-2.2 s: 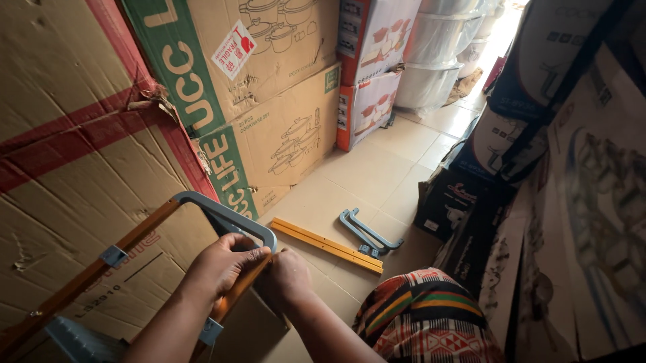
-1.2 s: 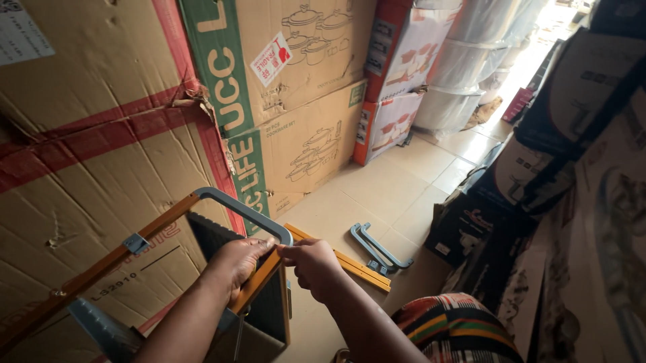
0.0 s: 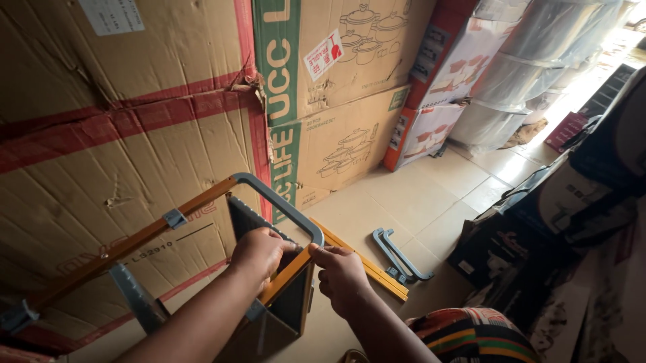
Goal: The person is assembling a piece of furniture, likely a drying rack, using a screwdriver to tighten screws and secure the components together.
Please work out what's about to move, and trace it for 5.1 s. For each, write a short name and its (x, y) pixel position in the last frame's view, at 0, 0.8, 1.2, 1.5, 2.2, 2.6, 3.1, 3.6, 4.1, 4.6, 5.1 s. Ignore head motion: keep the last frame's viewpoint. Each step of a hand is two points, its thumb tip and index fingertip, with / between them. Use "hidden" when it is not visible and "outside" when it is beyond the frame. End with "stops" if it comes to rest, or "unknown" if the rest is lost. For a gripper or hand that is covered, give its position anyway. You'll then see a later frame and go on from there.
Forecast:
yellow and black screwdriver: (265, 288) (268, 280) (268, 278) (272, 269) (278, 252) (275, 258) stops
left hand: (298, 245)/(283, 245) (297, 243)/(297, 247) (301, 246)/(300, 245) (299, 241)/(302, 251) (300, 226)/(297, 240) (296, 233)/(305, 248) stops
right hand: (313, 245)/(309, 254) (310, 244)/(309, 254) (308, 240)/(305, 248) (310, 239)/(307, 245) (304, 234)/(299, 237) (308, 233)/(307, 240) (308, 232)/(309, 242) (308, 234)/(312, 245) (307, 234)/(312, 244) (308, 231)/(308, 242) (306, 233)/(312, 246)

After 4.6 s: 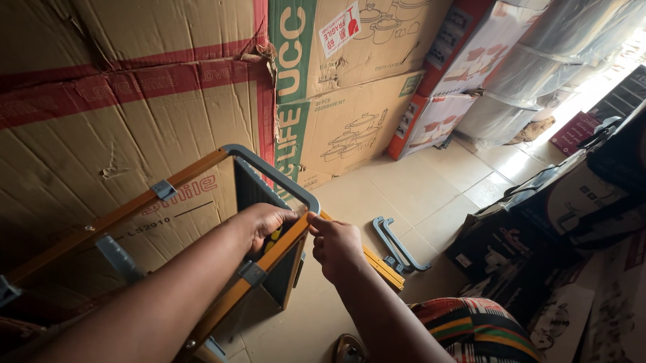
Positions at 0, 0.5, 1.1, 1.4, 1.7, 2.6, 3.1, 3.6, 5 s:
orange and grey dish rack: (202, 242) (200, 244) (197, 245) (200, 247) (198, 245) (199, 248) (200, 251) (200, 251) (201, 257)
yellow and black screwdriver: (271, 243) (272, 243) (270, 244) (272, 247) (271, 244) (274, 254) (273, 258) (272, 257) hidden
left hand: (300, 214)/(302, 228) (301, 215)/(302, 229) (298, 214)/(300, 228) (300, 213)/(304, 229) (295, 205)/(301, 232) (303, 220)/(309, 235) (303, 222)/(308, 233) (308, 222)/(310, 236) (294, 261)/(291, 234)
right hand: (311, 214)/(310, 225) (309, 216)/(314, 229) (305, 218)/(312, 230) (307, 217)/(313, 228) (309, 221)/(312, 228) (314, 222)/(318, 231) (314, 225)/(311, 230) (312, 224)/(321, 236) (301, 224)/(317, 222)

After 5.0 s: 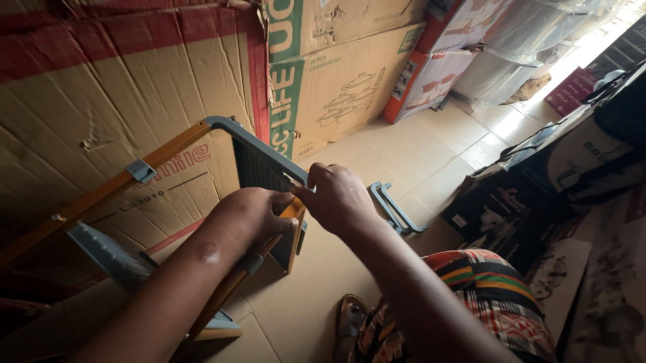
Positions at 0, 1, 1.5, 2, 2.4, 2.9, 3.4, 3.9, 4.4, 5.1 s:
orange and grey dish rack: (190, 228) (184, 222) (185, 222) (182, 223) (182, 224) (184, 224) (187, 227) (180, 219) (184, 218) (185, 222)
yellow and black screwdriver: hidden hidden hidden hidden hidden hidden hidden hidden (245, 207) (227, 190)
left hand: (290, 228)/(285, 201) (288, 204)/(288, 196) (296, 207)/(289, 200) (294, 205)/(286, 198) (294, 205)/(288, 199) (296, 212)/(295, 202) (299, 215)/(289, 204) (278, 171)/(276, 175) (238, 151)/(219, 150) (197, 115)/(208, 124)
right hand: (296, 189)/(314, 187) (292, 186)/(304, 197) (305, 189)/(303, 194) (298, 198)/(311, 199) (297, 194)/(307, 197) (312, 199)/(308, 198) (294, 199)/(308, 201) (258, 151)/(274, 152) (264, 156)/(263, 158) (243, 130)/(261, 151)

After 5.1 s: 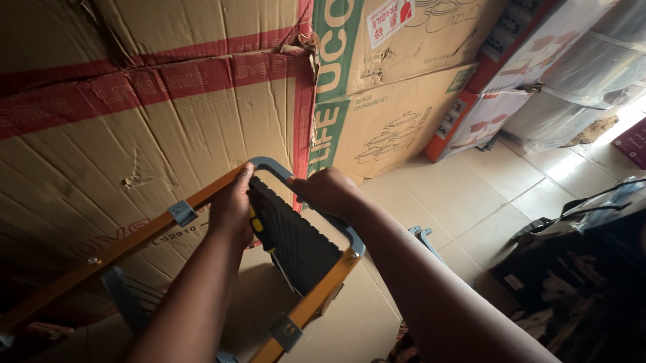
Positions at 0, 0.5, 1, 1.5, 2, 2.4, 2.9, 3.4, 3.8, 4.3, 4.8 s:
orange and grey dish rack: (222, 276) (219, 276) (221, 275) (236, 276) (245, 271) (245, 269) (251, 267) (257, 271) (255, 267) (255, 292) (247, 328)
yellow and black screwdriver: (266, 242) (272, 234) (273, 236) (282, 238) (289, 226) (280, 226) (289, 224) (298, 228) (287, 230) (308, 259) (320, 313)
left hand: (246, 165)/(255, 172) (237, 164)/(243, 171) (227, 169)/(244, 179) (240, 169)/(258, 174) (255, 166)/(265, 173) (250, 172)/(259, 176) (260, 165)/(265, 170) (273, 167)/(277, 175) (272, 167)/(277, 172) (304, 192)/(306, 199) (342, 231)/(349, 244)
right hand: (290, 182)/(305, 203) (296, 160)/(291, 159) (308, 150)/(301, 153) (314, 168)/(302, 169) (352, 199)/(341, 223) (369, 260)/(370, 262) (376, 258)/(373, 263) (383, 273)/(387, 281) (378, 269)/(379, 276) (384, 330)/(362, 339) outside

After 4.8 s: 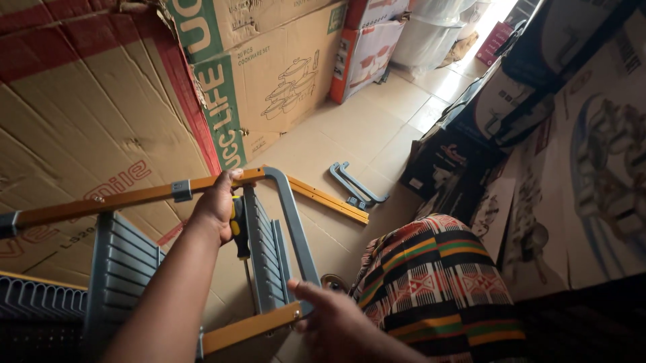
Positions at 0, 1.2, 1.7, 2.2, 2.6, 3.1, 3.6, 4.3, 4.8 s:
orange and grey dish rack: (167, 272) (178, 269) stops
yellow and black screwdriver: (241, 244) (262, 246) stops
left hand: (238, 169)/(251, 181) (273, 187)/(274, 182) (260, 175)/(269, 183) (259, 176)/(270, 183) (258, 175)/(269, 181) (261, 189)/(266, 186) (263, 190)/(267, 188) (264, 190)/(268, 183) (249, 174)/(262, 185)
right hand: (301, 285)/(299, 304) (274, 172)/(276, 178) (303, 159)/(298, 158) (273, 156)/(275, 139) (269, 166)/(278, 158) (264, 175)/(265, 170) (263, 173)/(265, 167) (267, 168)/(267, 169) (266, 175)/(269, 174)

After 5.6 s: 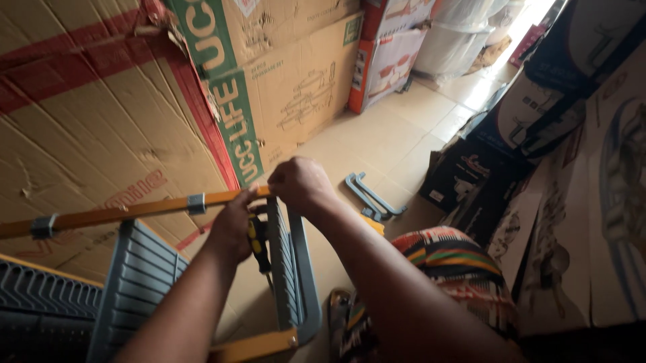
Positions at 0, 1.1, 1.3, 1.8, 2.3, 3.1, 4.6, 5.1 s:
orange and grey dish rack: (180, 280) (191, 278) (193, 279) (194, 280) (193, 280) (193, 281) (198, 277) (201, 276)
yellow and black screwdriver: (261, 257) (273, 258) (274, 257) (275, 258) (274, 258) (276, 254) (284, 253) (286, 253)
left hand: (252, 187)/(269, 191) (264, 184)/(280, 190) (265, 182)/(283, 188) (266, 183)/(282, 189) (266, 183)/(282, 189) (270, 183)/(286, 189) (268, 177)/(288, 188) (271, 176)/(288, 191)
right hand: (271, 187)/(272, 183) (277, 187)/(278, 176) (278, 185)/(289, 181) (283, 184)/(290, 180) (279, 185)/(284, 175) (282, 187)/(284, 173) (292, 185)/(291, 178) (291, 182)/(294, 180)

